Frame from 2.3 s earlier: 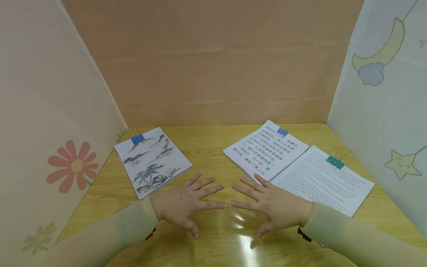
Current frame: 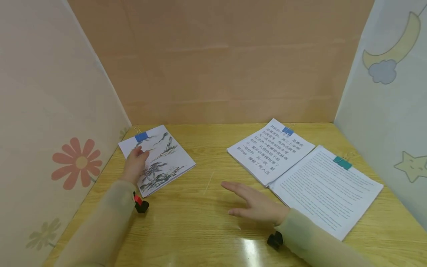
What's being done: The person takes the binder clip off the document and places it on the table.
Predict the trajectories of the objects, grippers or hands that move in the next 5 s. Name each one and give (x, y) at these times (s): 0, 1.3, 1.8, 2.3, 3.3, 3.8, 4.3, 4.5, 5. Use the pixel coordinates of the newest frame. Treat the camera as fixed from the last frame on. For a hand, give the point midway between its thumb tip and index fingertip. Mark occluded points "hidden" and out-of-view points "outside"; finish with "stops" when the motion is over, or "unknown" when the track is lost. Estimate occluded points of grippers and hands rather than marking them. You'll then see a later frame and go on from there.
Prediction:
landscape painting paper stack: (157, 160) (156, 158) (161, 161) (177, 176) (195, 192) (197, 192) (199, 190) (203, 185) (217, 176)
blue binder clip: (141, 136) (141, 135) (148, 136) (170, 144) (193, 156) (193, 156) (196, 152) (199, 147) (212, 136)
left hand: (144, 148) (133, 153) (142, 156) (161, 164) (181, 176) (182, 177) (185, 172) (190, 163) (203, 142)
right hand: (228, 200) (216, 193) (217, 190) (219, 186) (217, 153) (218, 153) (219, 155) (224, 152) (240, 142)

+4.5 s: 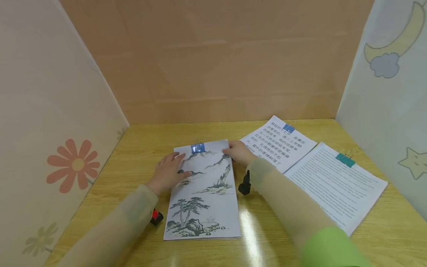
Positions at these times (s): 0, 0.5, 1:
landscape painting paper stack: (202, 188) (217, 177) (226, 175)
blue binder clip: (197, 148) (211, 136) (220, 132)
left hand: (189, 164) (202, 142) (214, 123)
right hand: (224, 152) (240, 142) (251, 139)

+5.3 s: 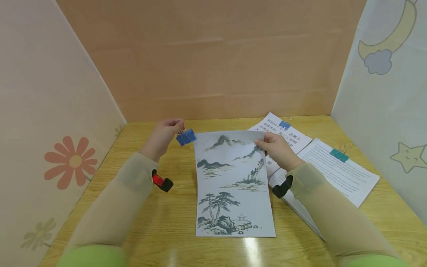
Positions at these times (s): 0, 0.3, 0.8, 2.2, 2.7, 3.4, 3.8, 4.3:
landscape painting paper stack: hidden (233, 181) (233, 181) (217, 182) (213, 183) (205, 181) (201, 180) (201, 183)
blue binder clip: hidden (182, 155) (169, 171) (126, 180) (133, 176) stops

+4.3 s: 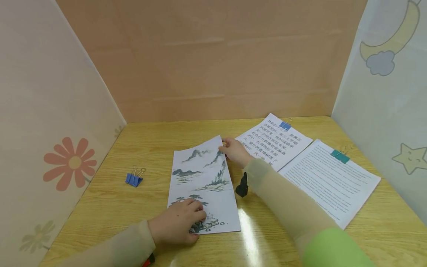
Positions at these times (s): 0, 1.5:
landscape painting paper stack: (201, 185) (180, 165)
left hand: (205, 232) (184, 200)
right hand: (222, 143) (243, 175)

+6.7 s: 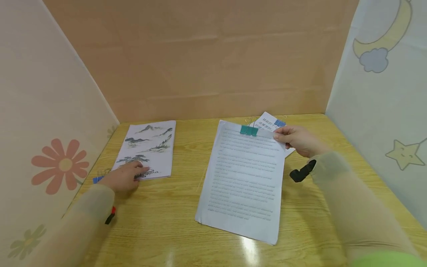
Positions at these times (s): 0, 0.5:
small-print text paper stack: (244, 179) (232, 187)
teal binder clip: (249, 131) (231, 135)
left hand: (144, 176) (149, 161)
right hand: (277, 137) (261, 139)

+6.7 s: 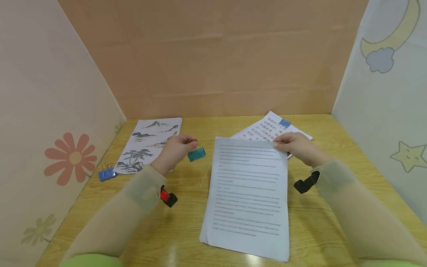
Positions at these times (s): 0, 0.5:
small-print text paper stack: (249, 194) (261, 195)
right hand: (277, 146) (292, 148)

